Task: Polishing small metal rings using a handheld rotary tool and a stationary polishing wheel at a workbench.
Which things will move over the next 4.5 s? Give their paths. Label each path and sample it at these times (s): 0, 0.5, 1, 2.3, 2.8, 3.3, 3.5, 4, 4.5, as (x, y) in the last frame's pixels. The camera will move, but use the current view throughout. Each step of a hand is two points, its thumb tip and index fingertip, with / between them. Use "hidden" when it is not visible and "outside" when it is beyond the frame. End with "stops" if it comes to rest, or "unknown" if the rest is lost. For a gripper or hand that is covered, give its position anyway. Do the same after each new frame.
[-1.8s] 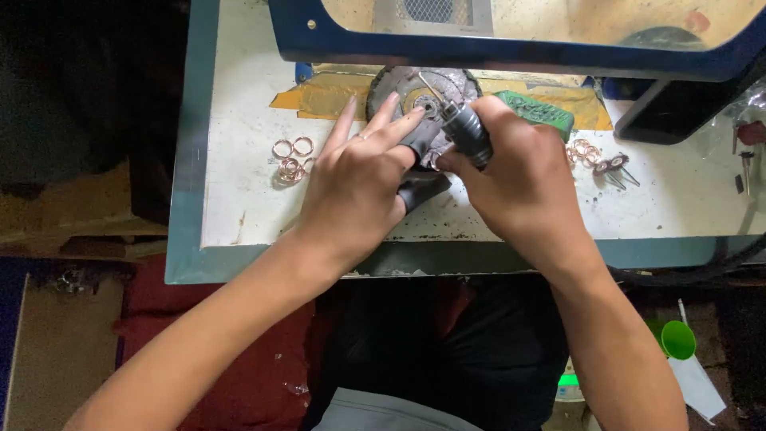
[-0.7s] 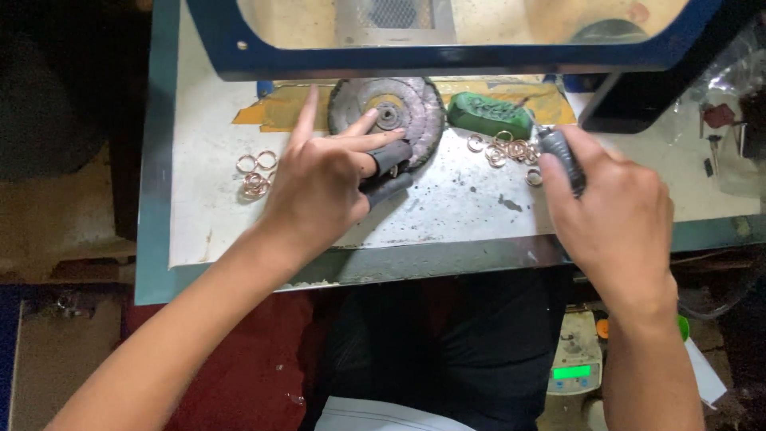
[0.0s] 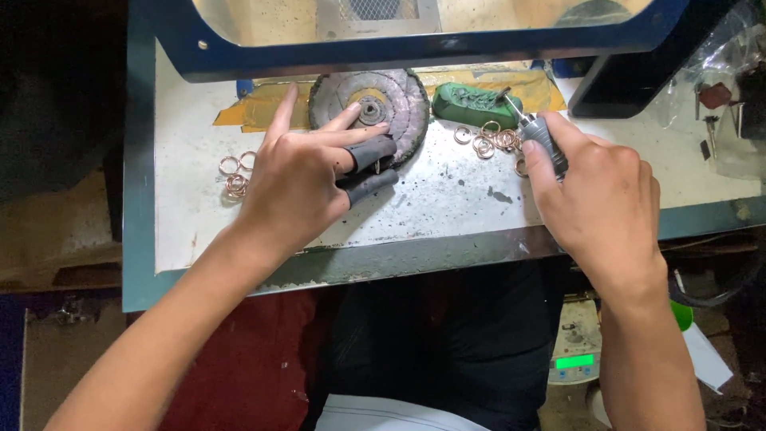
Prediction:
handheld rotary tool: (542, 144) (464, 192) (437, 189) stops
left hand: (329, 178)/(334, 213) (324, 167)/(343, 194) (335, 162)/(346, 186) (334, 160)/(339, 188) (339, 161)/(350, 184) (352, 164)/(359, 181) (330, 165)/(339, 189) (354, 165)/(355, 184) (337, 163)/(352, 188)
right hand: (531, 148)/(540, 117) (444, 208)/(445, 164) (421, 201)/(437, 170) (426, 203)/(432, 164) (422, 198)/(429, 164) (421, 203)/(422, 166) stops

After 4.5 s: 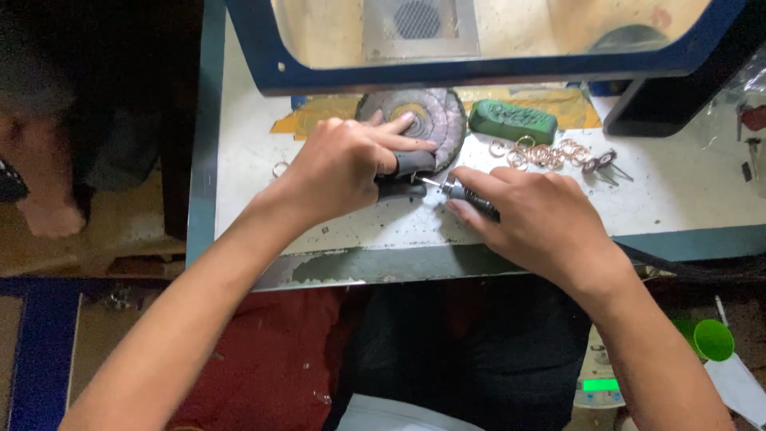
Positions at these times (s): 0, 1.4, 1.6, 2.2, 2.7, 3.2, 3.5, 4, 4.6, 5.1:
handheld rotary tool: (472, 198) (472, 196) (472, 194) (471, 198) (472, 198) (471, 197) (519, 206) (538, 214) (569, 187) (500, 139)
small rose-gold ring: (414, 178) (413, 179) (414, 177) (414, 179) (414, 178) (414, 178) (414, 179) (371, 180) (315, 181) (314, 189)
small rose-gold ring: (498, 148) (498, 148) (498, 148) (498, 148) (498, 148) (498, 148) (498, 148) (498, 148) (498, 148) (471, 154)
left hand: (378, 169)/(391, 193) (376, 161)/(396, 190) (377, 166)/(392, 191) (376, 166)/(396, 188) (369, 166)/(391, 190) (382, 163)/(410, 183) (364, 168)/(384, 197) (369, 169)/(390, 205) (339, 207)/(315, 177) (258, 178)/(253, 156)
right hand: (455, 210)/(457, 174) (454, 207)/(454, 169) (455, 206)/(453, 168) (455, 211)/(454, 172) (457, 213)/(454, 173) (454, 210)/(456, 171) (499, 219)/(504, 173) (520, 223)/(533, 184) (555, 199)/(562, 159) (490, 157)/(500, 119)

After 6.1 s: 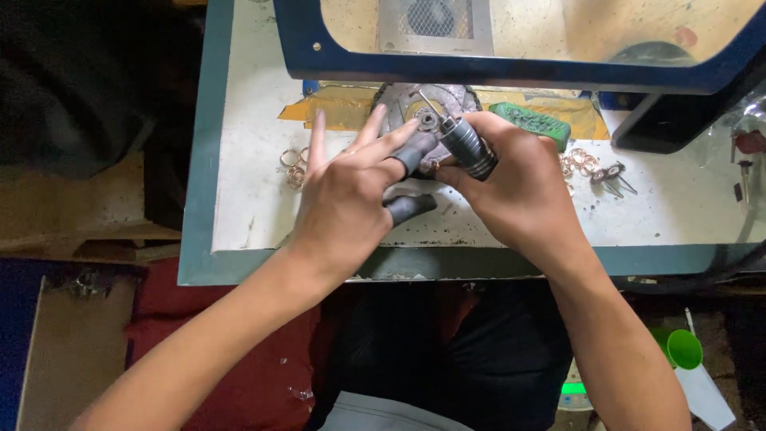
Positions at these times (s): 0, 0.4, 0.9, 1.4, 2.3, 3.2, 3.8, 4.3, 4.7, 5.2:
handheld rotary tool: (466, 146) (465, 146) (587, 184) (593, 179) (491, 204) (488, 199) stops
left hand: (426, 207)/(418, 180) (397, 174)/(417, 188) (392, 177)/(413, 205) (392, 174)/(404, 200) (398, 161)/(408, 185) (394, 163)/(395, 186) (403, 166)/(409, 185) (396, 165)/(402, 191) (395, 168)/(396, 190) (401, 167)/(435, 169)
right hand: (437, 169)/(439, 136) (437, 174)/(452, 92) (568, 189)/(585, 158) (577, 182)/(591, 157) (476, 216)/(484, 172) (480, 212)/(480, 174) (479, 211)/(476, 171) (481, 205)/(477, 167) (480, 208)/(474, 167) (487, 204)/(472, 172)

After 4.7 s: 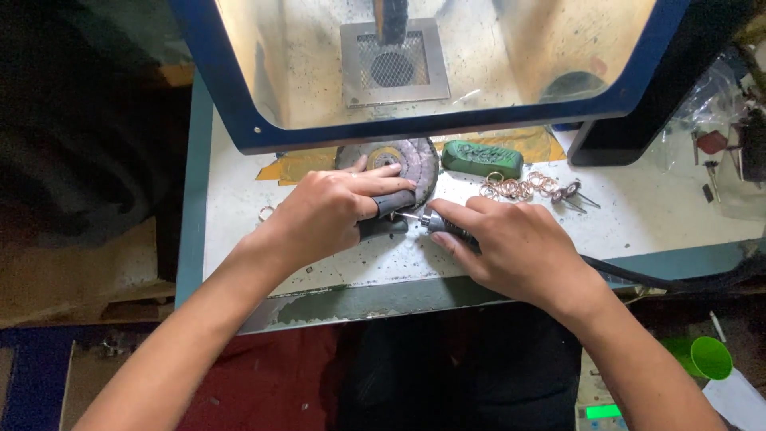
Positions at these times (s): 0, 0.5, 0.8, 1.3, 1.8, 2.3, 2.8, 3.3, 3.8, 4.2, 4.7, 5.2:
handheld rotary tool: (450, 229) (449, 229) (450, 228) (450, 227) (450, 227) (451, 229) (449, 226) (450, 228) (450, 230) (449, 228) (450, 231) (496, 243)
left hand: (357, 211)/(360, 231) (363, 209)/(394, 208) (361, 211)/(394, 210) (360, 211)/(395, 207) (358, 210)/(394, 207) (357, 210)/(393, 209) (354, 211)/(392, 211) (354, 212)/(392, 213) (362, 212)/(393, 212) (362, 211)/(391, 213) (361, 212)/(390, 212) (349, 209)/(361, 231)
right hand: (438, 239)/(431, 201) (441, 235)/(429, 206) (442, 236)/(431, 206) (440, 236)/(432, 206) (440, 233)/(432, 205) (439, 235)/(428, 207) (440, 235)/(429, 205) (439, 236)/(430, 206) (437, 235)/(428, 207) (439, 236)/(429, 206) (440, 237)/(429, 208) (481, 254)/(478, 209)

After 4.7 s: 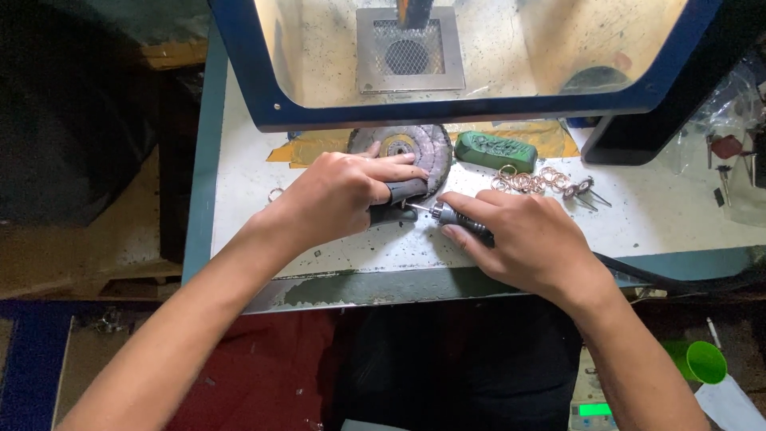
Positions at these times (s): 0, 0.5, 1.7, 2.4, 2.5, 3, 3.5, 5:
handheld rotary tool: (461, 221) (508, 235) (513, 239) (537, 186) (515, 182) (502, 179) (441, 191) (434, 159)
small rose-gold ring: (405, 205) (405, 207) (297, 210) hidden hidden hidden hidden hidden
left hand: (372, 198)/(402, 200) (361, 195)/(372, 217) (335, 250)/(324, 233) (324, 240)/(307, 208) (325, 240)/(310, 198) (323, 235)/(298, 226) (321, 239)/(300, 225) (350, 240)/(338, 227)
right hand: (451, 227)/(441, 198) (492, 245)/(491, 201) (496, 247)/(498, 203) (515, 208)/(533, 157) (500, 205)/(515, 154) (500, 192)/(505, 151) (417, 219)/(425, 187) (419, 183)/(425, 151)

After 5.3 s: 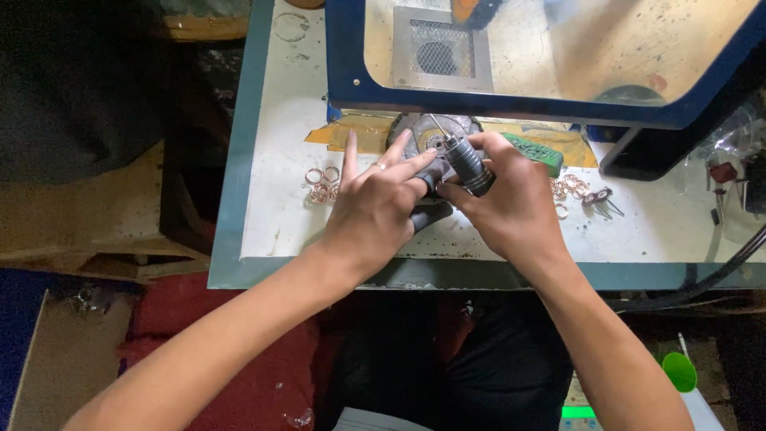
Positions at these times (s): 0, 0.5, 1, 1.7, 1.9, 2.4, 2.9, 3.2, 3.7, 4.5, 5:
handheld rotary tool: (466, 164) (464, 179) (591, 203) (580, 191) (575, 204) (486, 215) stops
left hand: (395, 201)/(413, 213) (399, 194)/(413, 207) (405, 192)/(414, 212) (397, 183)/(412, 208) (401, 185)/(414, 211) (407, 180)/(427, 200) (418, 184)/(426, 200) (409, 179)/(416, 204) (420, 184)/(423, 204) (415, 184)/(418, 203) (424, 188)/(425, 201)
right hand: (441, 190)/(458, 148) (443, 196)/(476, 116) (580, 203)/(592, 180) (574, 198)/(586, 172) (563, 205)/(569, 174) (476, 225)/(486, 195) (475, 226)/(485, 194) stops

